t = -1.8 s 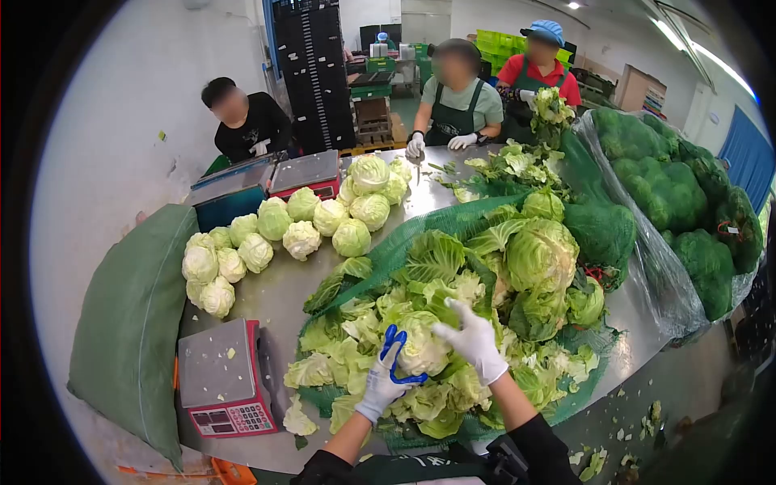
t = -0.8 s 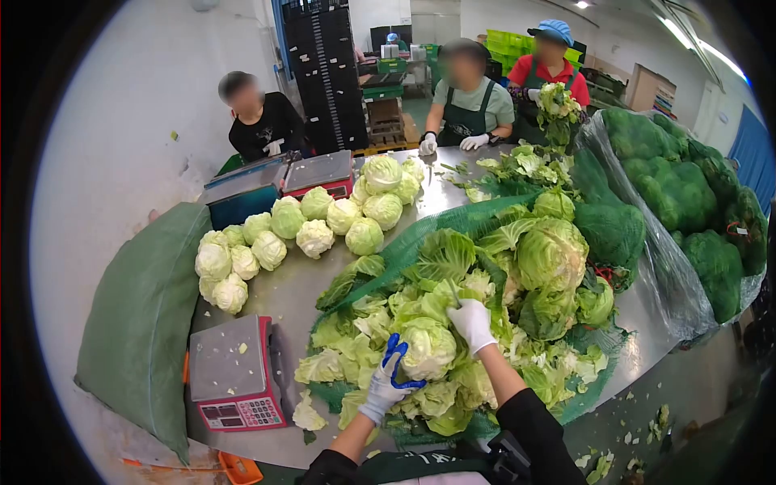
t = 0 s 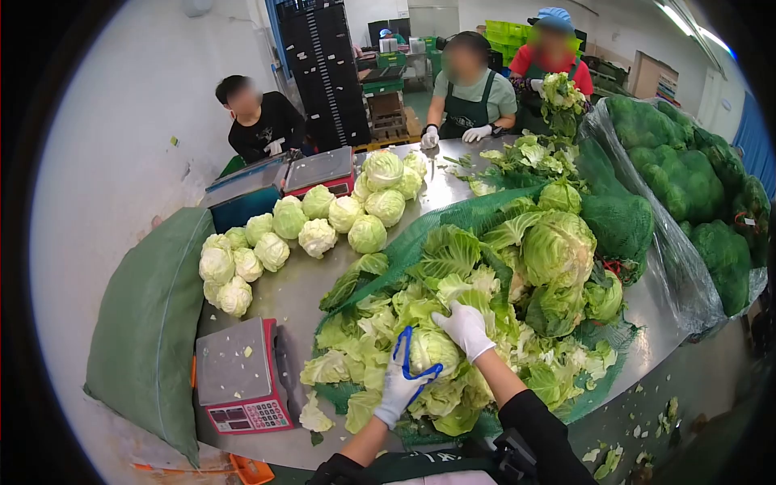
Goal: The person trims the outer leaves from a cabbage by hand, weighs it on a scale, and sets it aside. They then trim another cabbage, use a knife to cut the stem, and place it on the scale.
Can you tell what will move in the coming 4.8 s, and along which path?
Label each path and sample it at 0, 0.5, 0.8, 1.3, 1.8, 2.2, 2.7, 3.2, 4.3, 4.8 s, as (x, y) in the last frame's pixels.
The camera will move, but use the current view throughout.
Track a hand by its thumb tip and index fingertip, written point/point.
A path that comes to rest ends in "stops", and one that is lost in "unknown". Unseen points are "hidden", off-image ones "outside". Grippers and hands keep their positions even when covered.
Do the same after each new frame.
small pale green cabbage: (432, 352) (422, 364) (416, 364) (338, 347) (401, 344) (425, 331) (431, 325) (416, 337) (385, 363) (359, 401)
knife: hidden hidden hidden (437, 320) (434, 332) (437, 326) (441, 320) hidden (428, 336) (392, 376)
left hand: (440, 369)/(408, 330) (422, 370)/(401, 337) (411, 368)/(397, 338) (314, 366)/(330, 336) (394, 370)/(372, 336) (425, 356)/(401, 307) (441, 349)/(412, 307) (424, 366)/(394, 326) (347, 378)/(353, 352) (322, 397)/(349, 382)
right hand: (433, 315)/(451, 314) (435, 326)/(457, 320) (440, 332)/(458, 319) (444, 336)/(458, 319) (422, 353)/(435, 321) (451, 342)/(465, 319) (447, 327)/(461, 317) (476, 296)/(475, 313) (412, 363)/(413, 366) (381, 402)/(386, 380)

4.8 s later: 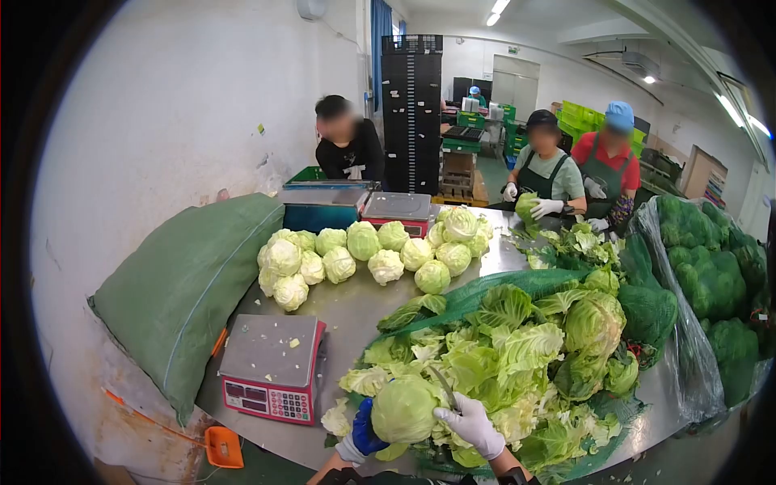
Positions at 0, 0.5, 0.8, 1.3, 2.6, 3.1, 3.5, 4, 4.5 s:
small pale green cabbage: (404, 410) (337, 381) (267, 340) (262, 343) (257, 347) (395, 399) (393, 390) (396, 382) (336, 259)
knife: (447, 392) hidden hidden hidden hidden (438, 366) (463, 366) (438, 363) (456, 366)
left hand: (366, 400)/(393, 395) (298, 380)/(332, 364) (242, 341)/(258, 326) (243, 345)/(239, 331) (244, 345)/(240, 328) (362, 386)/(392, 372) (360, 375)/(391, 368) (364, 369)/(388, 361) (319, 248)/(334, 249)
right hand: (433, 411)/(438, 395) (481, 393)/(484, 392) (481, 395)/(482, 394) (482, 395)/(484, 391) (473, 395)/(493, 375) (424, 382)/(419, 375) (432, 391)/(437, 398) (426, 381)/(438, 360) (472, 379)/(480, 364)

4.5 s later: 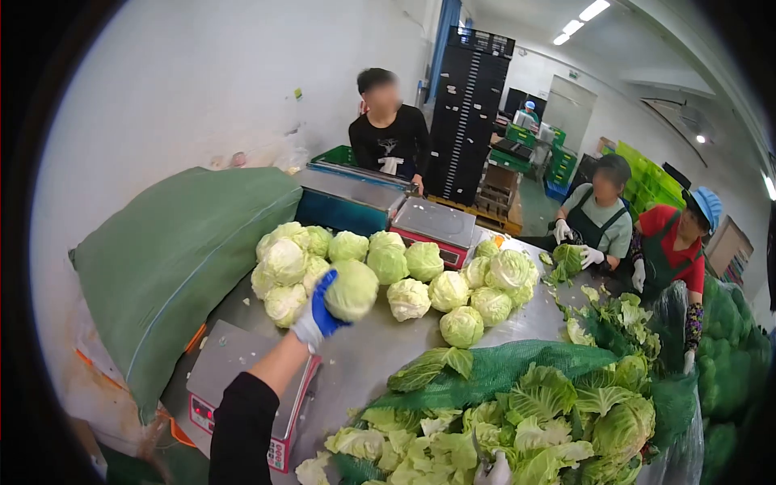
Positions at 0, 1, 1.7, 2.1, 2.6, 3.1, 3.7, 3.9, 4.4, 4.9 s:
small pale green cabbage: (350, 290) (326, 239) stops
large leafy cabbage: (623, 428) (623, 428) (623, 428) (623, 428) (625, 430) (618, 447) outside outside outside outside
knife: (476, 472) (509, 477) outside (636, 473) (639, 444) (648, 449) (533, 477) (552, 477) outside hidden
left hand: (330, 273)/(351, 274) (474, 410)/(491, 385) (508, 473)/(527, 452) (573, 459)/(583, 428) (623, 415)/(613, 396) (593, 449)/(586, 425) outside/(434, 463) outside outside/(536, 472) outside/(532, 476)
right hand: (480, 463)/(493, 449) (502, 474)/(516, 461) outside (621, 484)/(625, 475) (629, 453)/(626, 448) (633, 473)/(634, 453) outside outside outside outside

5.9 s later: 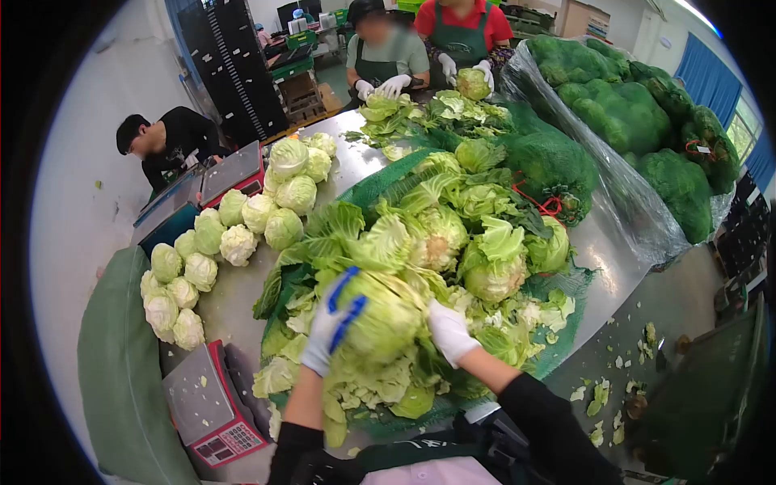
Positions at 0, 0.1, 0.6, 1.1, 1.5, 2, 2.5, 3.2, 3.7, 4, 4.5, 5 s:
large leafy cabbage: (380, 315) (367, 309) (366, 303) (354, 314) (337, 332) (325, 349) (350, 321) (372, 324) (371, 340) (358, 337) (362, 345) (345, 350)
knife: hidden hidden hidden hidden hidden hidden (391, 251) (380, 316) (420, 243) (394, 255) (349, 275) (375, 343)
left hand: (358, 300)/(354, 273) (337, 294)/(337, 269) (377, 295)/(358, 263) (378, 289)/(359, 275) (354, 336)/(342, 320) (319, 358)/(289, 331) (341, 376)/(321, 355) (350, 312)/(342, 295) (354, 341)/(347, 319) (333, 342)/(329, 318) (373, 357)/(359, 328) (326, 356)/(317, 335)
right hand: (434, 319)/(430, 313) (423, 309)/(421, 304) (428, 304)/(430, 305) (413, 305)/(417, 293) (411, 272)/(412, 273) (362, 311)/(382, 301) (379, 303)/(383, 279) (396, 332)/(413, 297) (430, 253)/(445, 270) (389, 292)/(404, 273) (343, 305)/(363, 298) (371, 382)/(392, 344)

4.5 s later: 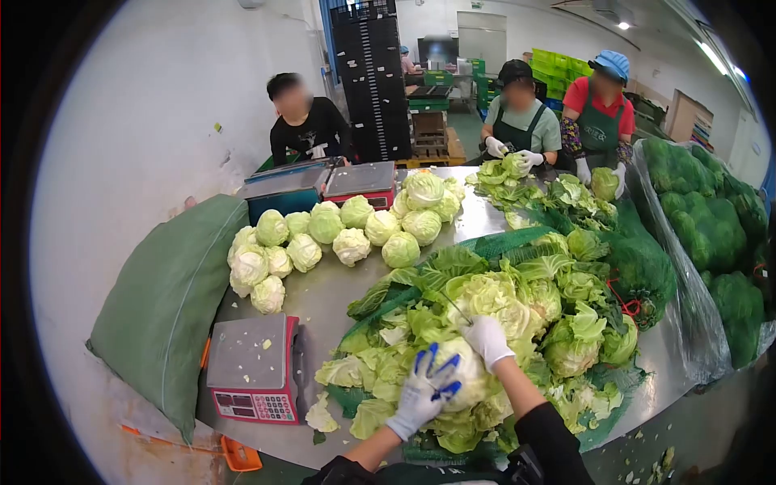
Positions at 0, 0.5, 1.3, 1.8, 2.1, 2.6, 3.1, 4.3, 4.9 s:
large leafy cabbage: (453, 372) (430, 372) (470, 358) (474, 356) (474, 364) (464, 369) (458, 367) (443, 380) (465, 355)
knife: (460, 312) (457, 376) (510, 324) (480, 346) (526, 312) (472, 348) (466, 348) (473, 306) (494, 326)
left hand: (456, 386)/(458, 357) (412, 371)/(409, 351) (465, 370)/(454, 334) (468, 365)/(454, 331) (463, 382)/(452, 350) (465, 374)/(451, 342) (455, 376)/(443, 340) (447, 411)/(431, 375) (461, 379)/(446, 328)
right hand: (446, 334)/(461, 336) (439, 407)/(470, 383) (498, 344)/(512, 340) (491, 364)/(511, 341) (529, 320)/(523, 346) (479, 358)/(497, 336) (477, 359)/(499, 328) (462, 324)/(486, 309) (493, 353)/(502, 330)

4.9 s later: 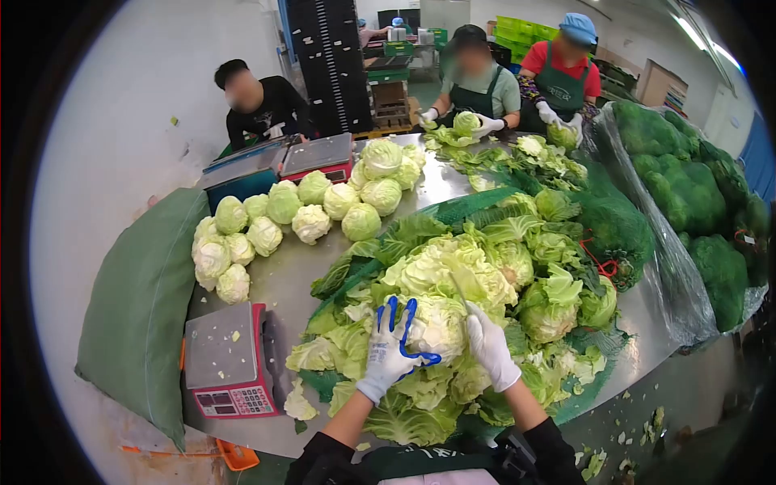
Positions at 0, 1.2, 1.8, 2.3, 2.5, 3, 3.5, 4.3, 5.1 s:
large leafy cabbage: (433, 327) (425, 344) (422, 339) (422, 329) (424, 332) (423, 344) (372, 325) (475, 272) (459, 302)
knife: (461, 295) hidden (420, 337) (433, 318) (438, 310) (450, 292) (480, 269) (483, 282) (482, 291)
left hand: (432, 353)/(409, 301) (426, 374)/(429, 326) (420, 362)/(405, 311) (432, 351)/(411, 305) (436, 349)/(415, 304) (429, 373)/(422, 326) (356, 341)/(350, 316) (465, 299)/(461, 232) (468, 335)/(454, 280)
right hand: (462, 323)/(470, 298) (442, 301)/(468, 301) (433, 356)/(472, 316) (440, 327)/(477, 292) (443, 320)/(480, 290) (436, 319)/(486, 290) (478, 302)/(498, 276) (496, 313)/(507, 296) (489, 311)/(497, 293)

